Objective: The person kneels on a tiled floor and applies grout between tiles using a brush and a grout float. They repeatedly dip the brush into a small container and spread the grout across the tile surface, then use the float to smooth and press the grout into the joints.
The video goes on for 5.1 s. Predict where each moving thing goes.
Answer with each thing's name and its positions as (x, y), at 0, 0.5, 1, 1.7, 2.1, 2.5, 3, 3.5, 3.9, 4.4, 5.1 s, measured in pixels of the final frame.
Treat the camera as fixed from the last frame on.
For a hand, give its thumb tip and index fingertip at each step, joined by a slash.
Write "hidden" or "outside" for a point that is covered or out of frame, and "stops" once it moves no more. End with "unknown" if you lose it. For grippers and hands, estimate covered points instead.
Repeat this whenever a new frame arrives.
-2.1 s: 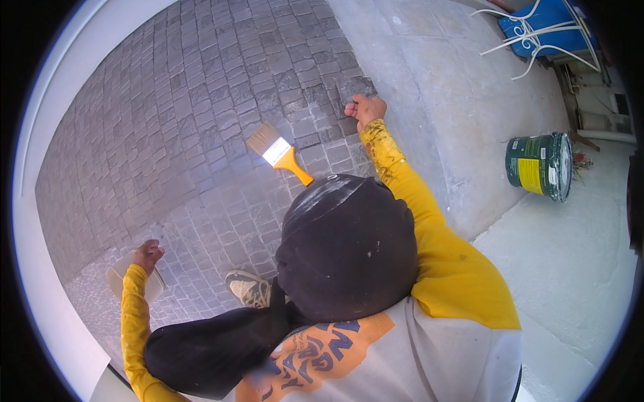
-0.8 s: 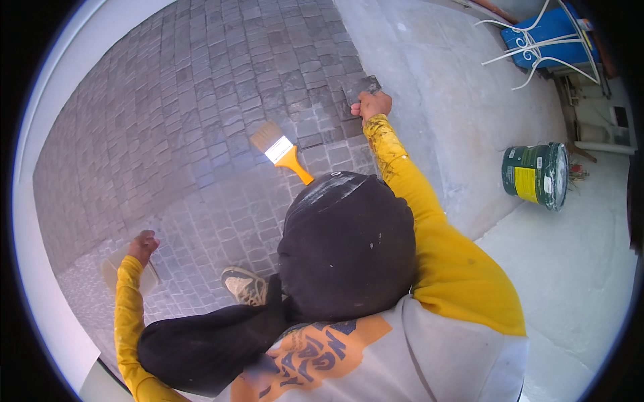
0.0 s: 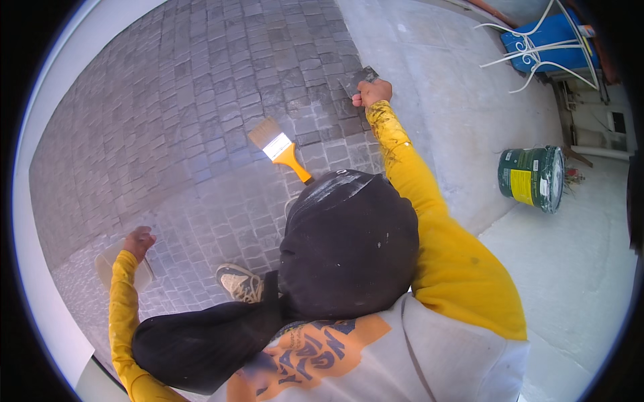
yellow-handled paintbrush: (281, 151) (281, 151) (281, 151) (281, 151) (281, 151) (281, 151) (281, 151) (281, 151) (281, 151) (281, 151) (344, 96)
flat metal scraper: (364, 79) (364, 80) (363, 81) (432, 119) (371, 94) (360, 83) (355, 84) (358, 78) (433, 102) (378, 173) hidden
right hand: (361, 84)/(367, 87) (361, 84)/(366, 87) (361, 84)/(366, 87) (429, 119)/(427, 121) (377, 95)/(378, 104) (365, 88)/(372, 93) (367, 87)/(371, 89) (364, 85)/(368, 87) (425, 105)/(425, 109) (385, 168)/(396, 164) (344, 117)/(352, 107)

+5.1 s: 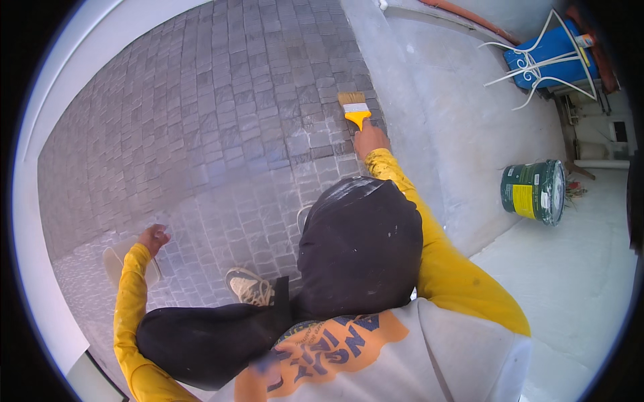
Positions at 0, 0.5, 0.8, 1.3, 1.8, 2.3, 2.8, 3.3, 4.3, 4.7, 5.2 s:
yellow-handled paintbrush: (356, 114) (360, 109) (360, 108) (336, 112) (355, 109) (339, 104) (352, 129) (344, 119) (332, 138) (295, 140) (311, 135)
left hand: (168, 237)/(164, 229) (175, 227)/(170, 218) (175, 223)/(170, 213) (176, 222)/(171, 212) (177, 213)/(172, 203) (175, 210)/(171, 199) (178, 209)/(174, 196) (177, 211)/(172, 198) (178, 213)/(174, 200) stops
right hand: (355, 133)/(363, 124) (367, 122)/(373, 116) (366, 118)/(372, 113) (340, 127)/(347, 117) (354, 105)/(361, 95) (342, 98)/(343, 95) (357, 117)/(356, 113) (349, 107)/(349, 102) (353, 126)/(352, 119) (314, 127)/(316, 121) (329, 124)/(330, 116)

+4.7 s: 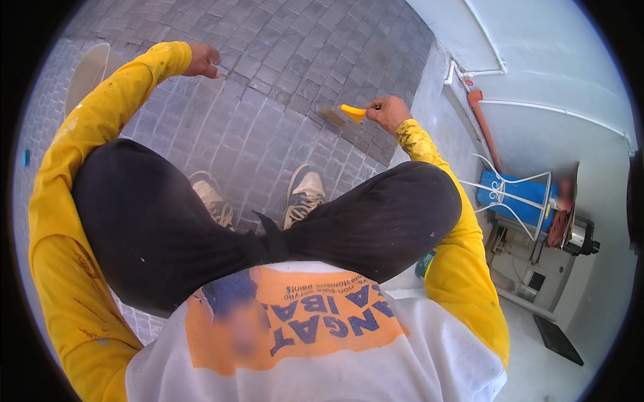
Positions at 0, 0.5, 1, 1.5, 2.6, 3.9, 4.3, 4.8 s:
yellow-handled paintbrush: (349, 113) (364, 120) (351, 101) (368, 92) (410, 122) (426, 85) (399, 146) (410, 119)
left hand: (214, 76)/(214, 62) (214, 80)/(214, 66) (212, 80)/(213, 66) (211, 80)/(210, 66) (184, 97)/(183, 86) (166, 78)/(164, 65) (169, 83)/(165, 72) (164, 86)/(159, 74)
right hand: (372, 117)/(372, 114) (384, 124)/(384, 120) (372, 109)/(372, 105) (382, 106)/(382, 102) (420, 132)/(421, 129) (427, 97)/(426, 94) (413, 147)/(412, 139) (399, 82)/(398, 79)

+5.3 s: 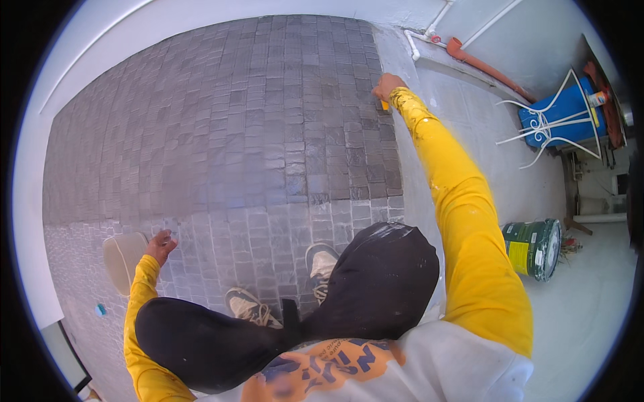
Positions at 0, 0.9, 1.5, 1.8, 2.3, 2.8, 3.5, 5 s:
yellow-handled paintbrush: (384, 104) (182, 121) (267, 113) (202, 128) (241, 131) (324, 126) (148, 178) (142, 207)
left hand: (173, 240)/(168, 231) (172, 236)/(157, 240) stops
right hand: (368, 88)/(374, 86) (196, 116)/(196, 112) (242, 134)/(252, 130) (212, 132)/(214, 128) (243, 136)/(247, 129) (336, 119)/(341, 121) (152, 175)/(156, 170) (146, 195)/(149, 189)

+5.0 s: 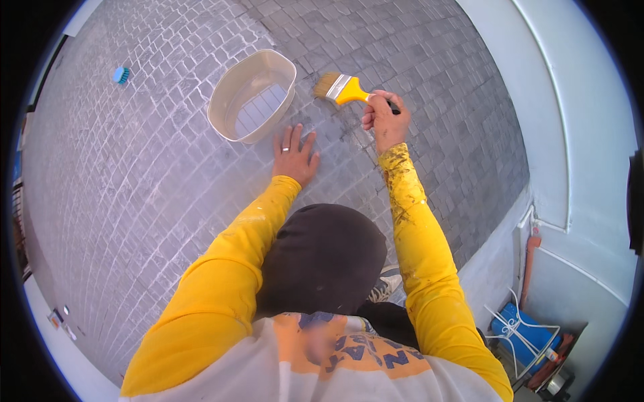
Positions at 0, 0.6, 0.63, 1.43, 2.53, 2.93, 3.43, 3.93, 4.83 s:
yellow-handled paintbrush: (349, 90) (370, 76) (377, 78) (355, 53) (367, 70) (376, 116) (380, 94) (439, 216) (469, 269)
right hand: (377, 98)/(377, 94) (385, 91)/(388, 89) (393, 90)/(396, 88) (367, 55)/(368, 55) (391, 83)/(390, 84) (408, 111)/(406, 110) (389, 90)/(388, 88) (454, 217)/(454, 215) (483, 270)/(481, 269)

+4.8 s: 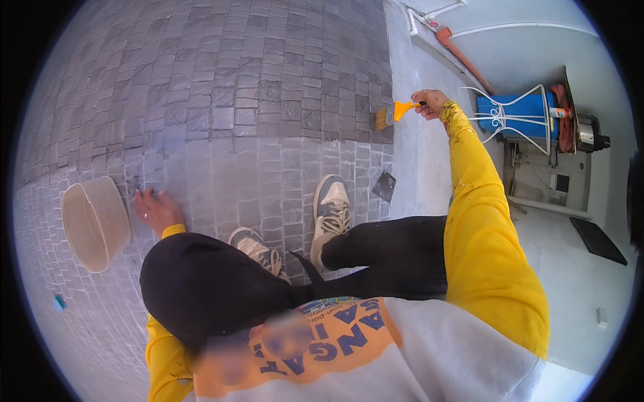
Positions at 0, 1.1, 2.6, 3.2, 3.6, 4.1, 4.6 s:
yellow-handled paintbrush: (397, 112) hidden (380, 56) (391, 71) (397, 91) (390, 97) (399, 116)
right hand: (410, 99)/(409, 101) (219, 63)/(226, 61) (384, 64)/(384, 57) (400, 72)/(401, 70) (398, 83)/(398, 82) (404, 95)/(399, 97) (395, 106)/(394, 103)

